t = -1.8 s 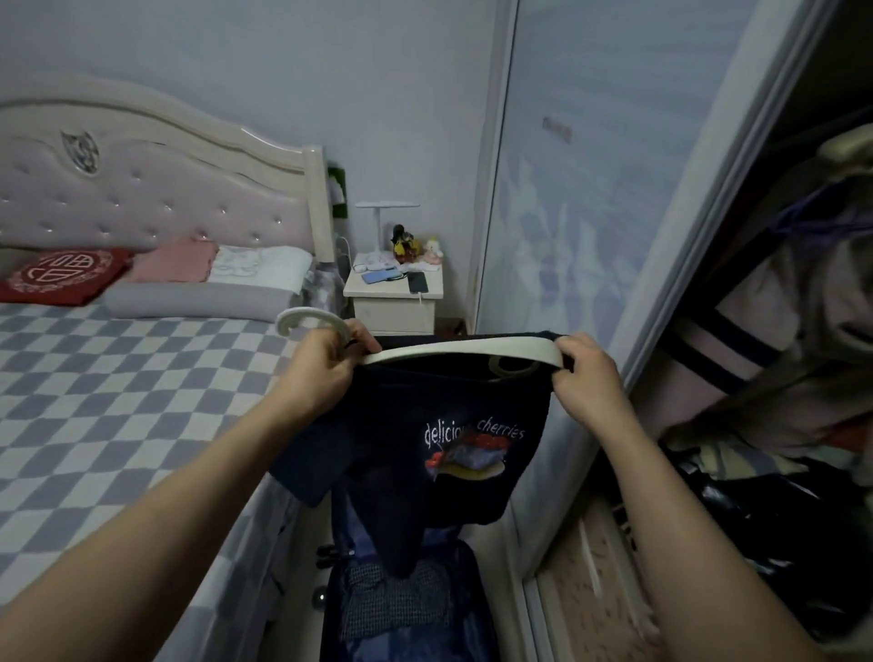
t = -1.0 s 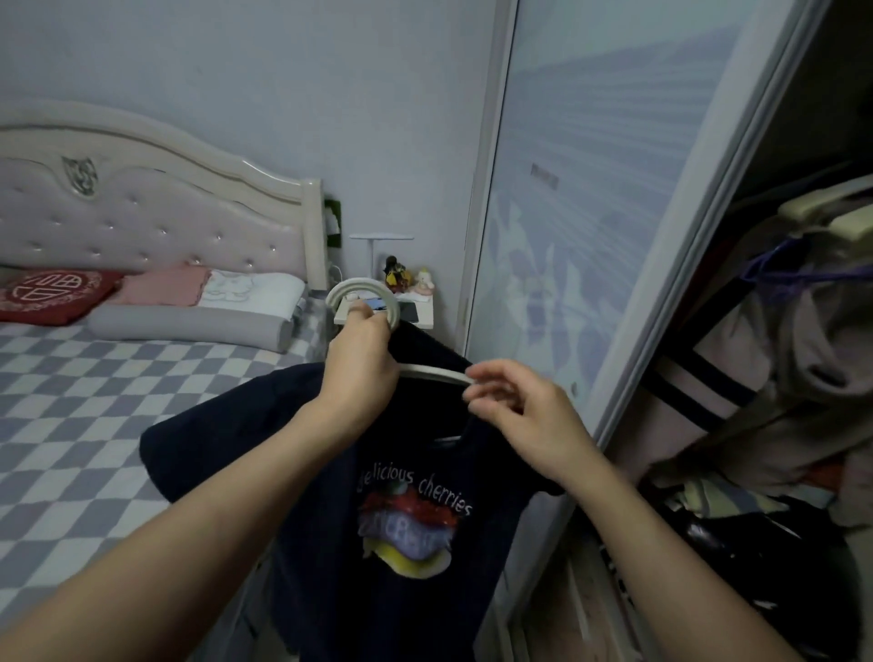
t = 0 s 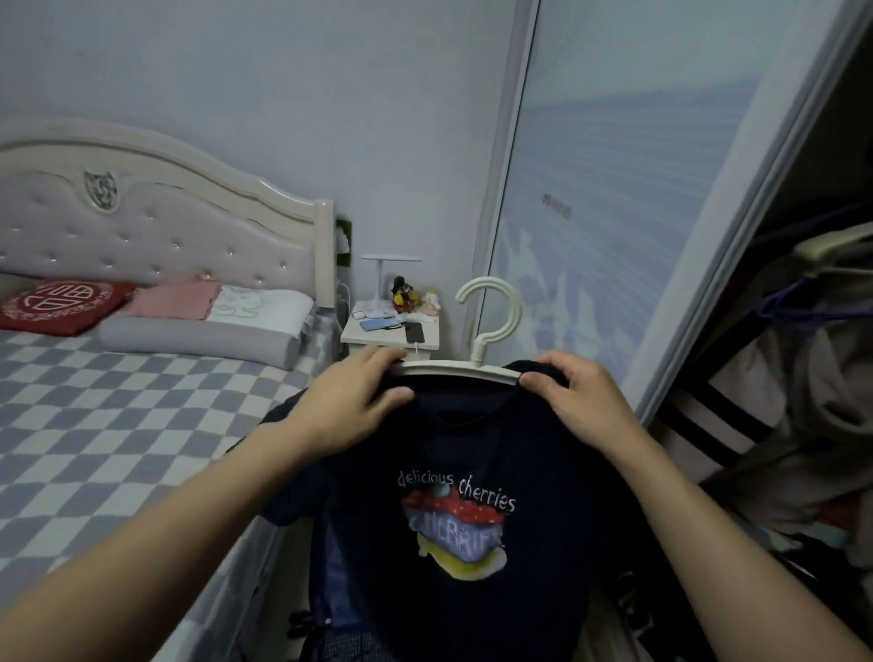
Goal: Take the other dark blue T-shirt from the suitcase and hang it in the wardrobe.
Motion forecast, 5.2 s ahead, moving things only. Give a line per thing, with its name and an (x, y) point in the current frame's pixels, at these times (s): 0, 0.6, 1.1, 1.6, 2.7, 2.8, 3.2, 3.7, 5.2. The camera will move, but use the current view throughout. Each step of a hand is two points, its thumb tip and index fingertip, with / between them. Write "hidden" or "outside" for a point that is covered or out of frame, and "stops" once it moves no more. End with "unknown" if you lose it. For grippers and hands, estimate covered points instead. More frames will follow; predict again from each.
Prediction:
dark blue T-shirt with cherry print: (453, 519) (500, 486) (566, 469) (743, 546) outside outside outside outside outside
white plastic hanger: (473, 369) (505, 305) (587, 279) (764, 283) outside outside outside hidden hidden
left hand: (416, 383)/(405, 356) (500, 293)/(483, 303) (586, 267)/(563, 280) (577, 623)/(621, 584) outside outside outside unknown
right hand: (517, 374)/(515, 372) (641, 378)/(666, 395) (726, 392)/(746, 375) outside unknown

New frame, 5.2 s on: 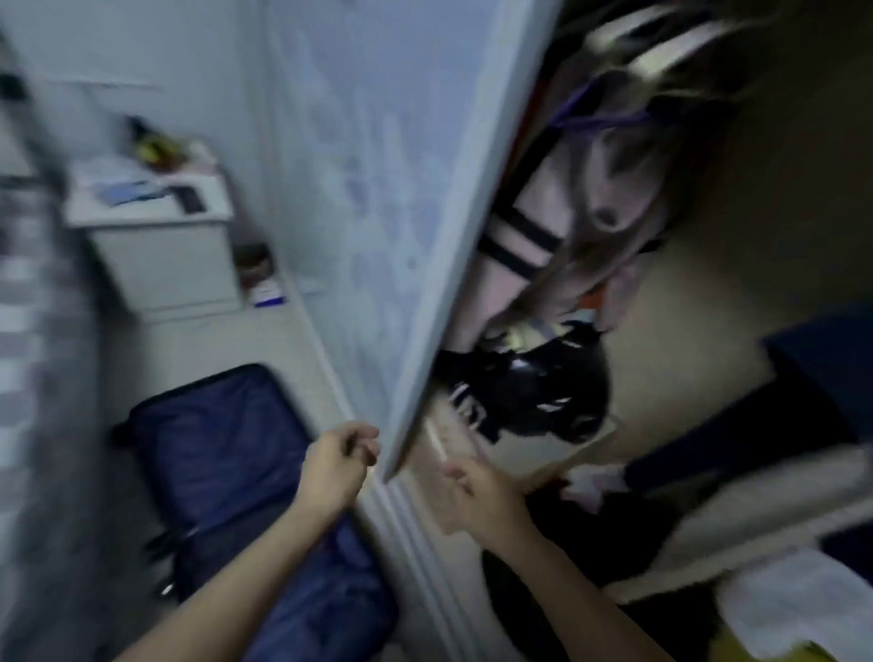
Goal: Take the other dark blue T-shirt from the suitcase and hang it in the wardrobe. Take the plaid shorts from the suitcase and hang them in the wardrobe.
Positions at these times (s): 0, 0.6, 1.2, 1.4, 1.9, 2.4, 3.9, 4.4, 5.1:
dark plaid shorts: hidden (255, 541) (255, 541) (255, 541) (252, 544) (247, 452) (244, 376) (232, 418) (226, 429)
left hand: (355, 450)/(378, 444) (149, 582)/(169, 556) (225, 617)/(229, 603) (231, 622)/(233, 609) (243, 612)/(246, 601) (194, 478)/(219, 488) (181, 320)/(201, 283) unknown
right hand: (445, 475)/(442, 477) (320, 513)/(310, 514) (319, 552)/(315, 553) (305, 547)/(311, 537) (276, 534)/(275, 531) (267, 453)/(259, 451) (163, 270)/(225, 251) (346, 316)/(343, 280) (214, 274)/(217, 203)

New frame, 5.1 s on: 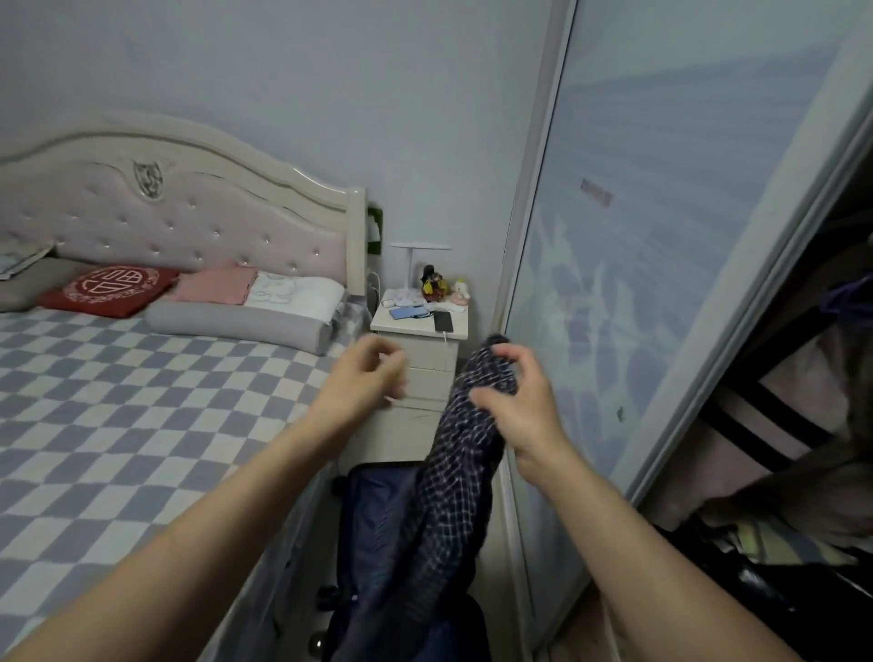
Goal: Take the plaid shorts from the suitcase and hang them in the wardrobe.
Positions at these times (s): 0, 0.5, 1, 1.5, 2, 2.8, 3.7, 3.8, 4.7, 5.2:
dark plaid shorts: (443, 505) (473, 491) (435, 563) (437, 561) (443, 526) (560, 546) (847, 429) (850, 422) (833, 416) (830, 422)
left hand: (404, 353)/(407, 356) (431, 361)/(439, 342) (417, 380)/(441, 421) (402, 404)/(415, 444) (399, 424)/(399, 392) (537, 435)/(535, 397) (829, 342)/(853, 328) (837, 332)/(855, 319) (839, 337)/(847, 324) (815, 335)/(847, 319)
right hand: (470, 391)/(486, 347) (532, 358)/(524, 339) (541, 411)/(527, 424) (531, 451)/(476, 418) (530, 426)/(507, 390) (645, 476)/(621, 455) outside outside outside outside

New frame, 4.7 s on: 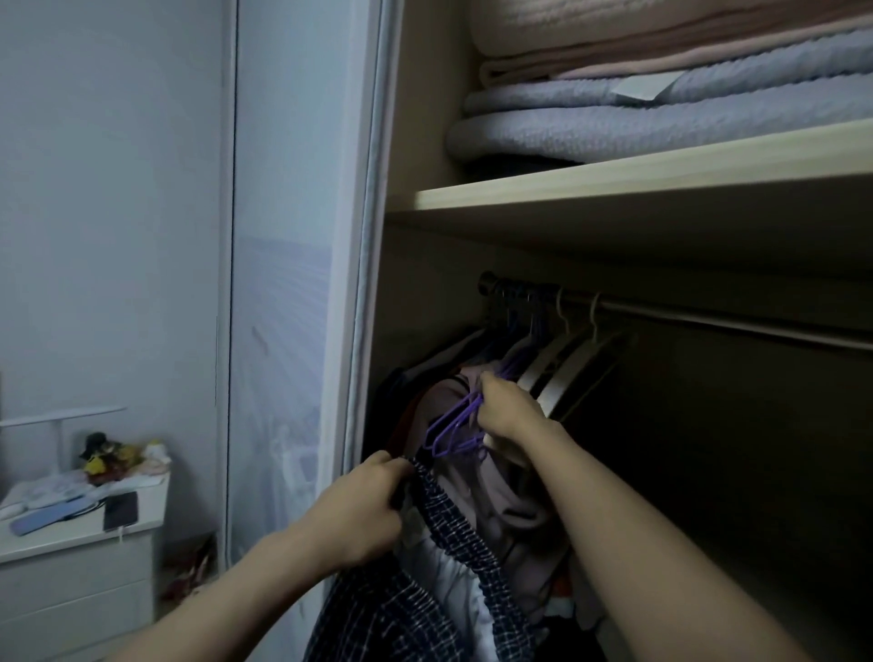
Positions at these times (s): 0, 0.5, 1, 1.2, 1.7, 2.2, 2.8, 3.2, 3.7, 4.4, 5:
dark plaid shorts: (416, 594) (421, 597) (418, 592) (422, 584) (420, 607) outside outside outside hidden outside outside
purple wire hanger: (471, 407) (484, 398) (477, 382) (482, 387) (483, 377) (486, 529) outside outside outside outside outside
left hand: (404, 503)/(422, 475) (396, 499)/(422, 469) (393, 502)/(414, 476) (397, 501)/(417, 476) (391, 527)/(414, 499) (235, 623)/(295, 580) outside outside outside outside outside
right hand: (484, 406)/(483, 384) (479, 386)/(480, 386) (471, 362)/(478, 354) (479, 368)/(486, 362) (465, 384)/(489, 347) (468, 485)/(462, 508) outside outside outside outside outside

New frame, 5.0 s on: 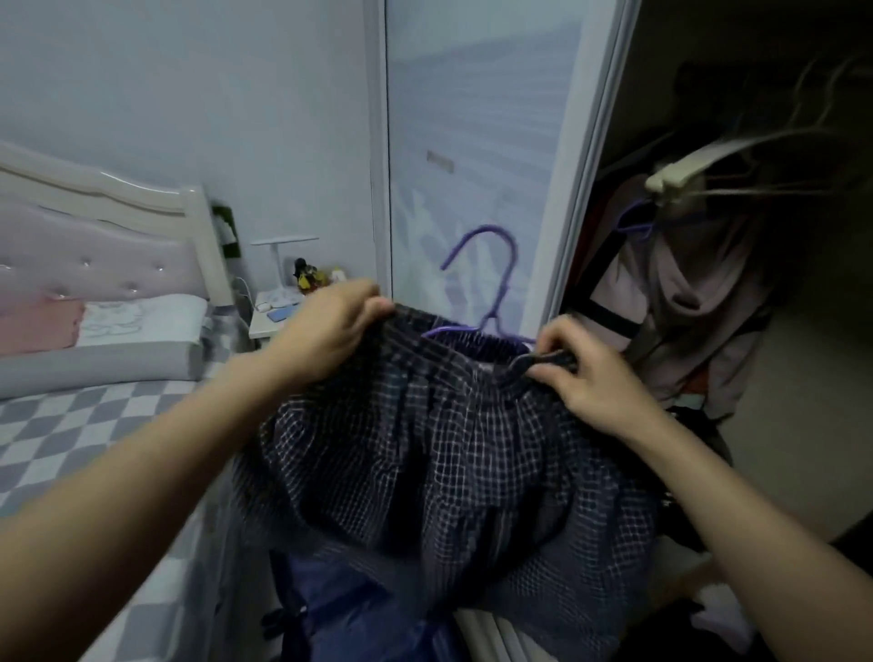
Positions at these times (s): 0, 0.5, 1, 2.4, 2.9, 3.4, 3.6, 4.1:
dark plaid shorts: (450, 478) (482, 490) (461, 470) (645, 642) (716, 479) (856, 341) outside outside
purple wire hanger: (488, 330) (501, 303) (526, 291) (643, 430) (871, 303) outside outside outside
left hand: (400, 296)/(383, 318) (400, 324)/(394, 331) (454, 290)/(454, 303) (749, 505)/(712, 521) outside outside outside outside
right hand: (523, 369)/(537, 358) (555, 335)/(553, 313) (606, 350)/(599, 332) (716, 547)/(714, 529) (763, 404)/(863, 317) outside outside outside

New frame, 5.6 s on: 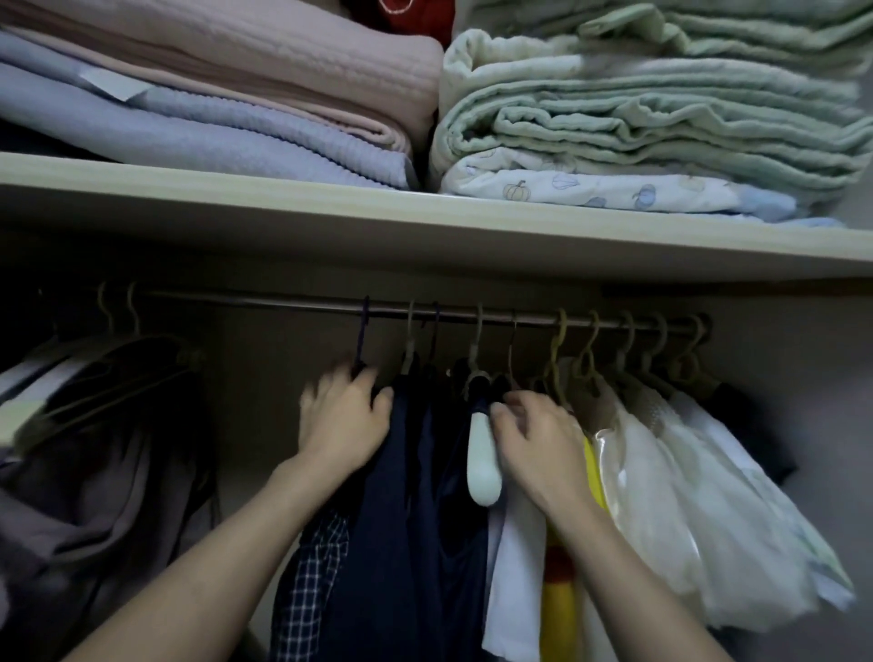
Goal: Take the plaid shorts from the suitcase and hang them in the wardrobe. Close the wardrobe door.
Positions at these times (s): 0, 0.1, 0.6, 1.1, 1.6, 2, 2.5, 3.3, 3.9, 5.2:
left hand: (386, 384)/(374, 359) (413, 391)/(401, 367) (451, 412)/(427, 400) (462, 386)/(444, 398) (458, 402)/(450, 403) (427, 458)/(437, 442) outside outside outside outside
right hand: (497, 399)/(502, 397) (459, 394)/(482, 380) (494, 410)/(498, 369) (545, 396)/(551, 389) (524, 423)/(539, 422) (557, 477)/(547, 493) outside outside outside outside/(152, 590)

